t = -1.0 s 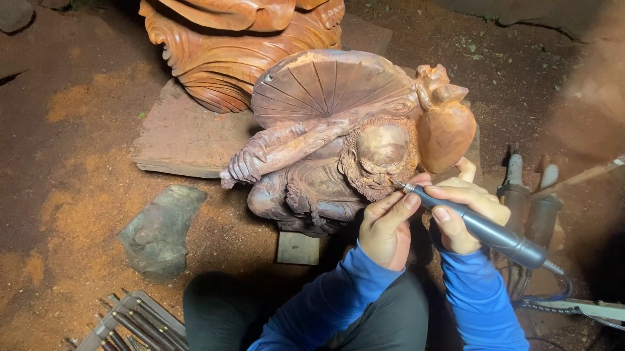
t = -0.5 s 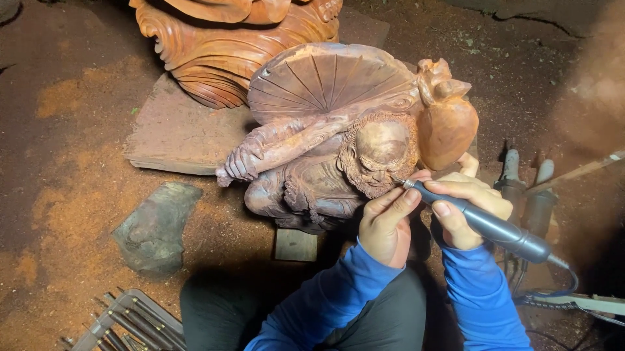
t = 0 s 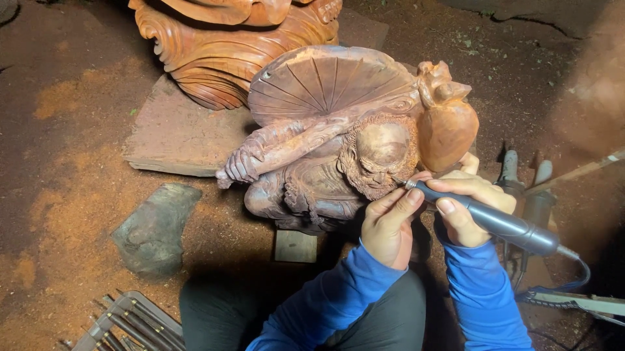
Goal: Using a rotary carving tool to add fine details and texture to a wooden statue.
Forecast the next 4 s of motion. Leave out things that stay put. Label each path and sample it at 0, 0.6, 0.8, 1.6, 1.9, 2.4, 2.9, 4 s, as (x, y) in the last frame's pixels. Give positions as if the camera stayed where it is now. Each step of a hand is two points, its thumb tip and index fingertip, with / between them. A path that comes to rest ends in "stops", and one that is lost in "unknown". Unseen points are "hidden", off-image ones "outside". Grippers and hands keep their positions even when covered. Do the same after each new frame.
dark grey rotary carving tool: (485, 217) (489, 253) (429, 293) (326, 242) (330, 244) (337, 240) (340, 238) (331, 234)
left hand: (421, 189)/(425, 174) (436, 215)/(448, 200) (415, 243)/(439, 247) (356, 213)/(355, 216) (359, 217)/(356, 219) (368, 204)/(363, 210) (368, 201)/(365, 207) (364, 202)/(358, 207)
right hand: (440, 199)/(432, 186) (450, 239)/(449, 212) (412, 279)/(424, 250) (316, 263)/(317, 224) (318, 261)/(333, 210) (337, 252)/(342, 210) (339, 250)/(341, 210) (328, 248)/(336, 205)

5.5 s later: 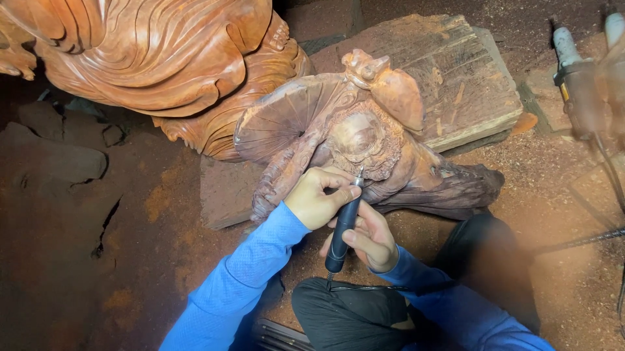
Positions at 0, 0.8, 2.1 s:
dark grey rotary carving tool: (344, 227) (433, 260) (416, 197)
left hand: (359, 188)/(356, 194) (388, 220)/(407, 212) (386, 183)/(389, 168)
right hand: (344, 236)/(338, 205) (439, 263)/(417, 236) (338, 209)/(344, 191)

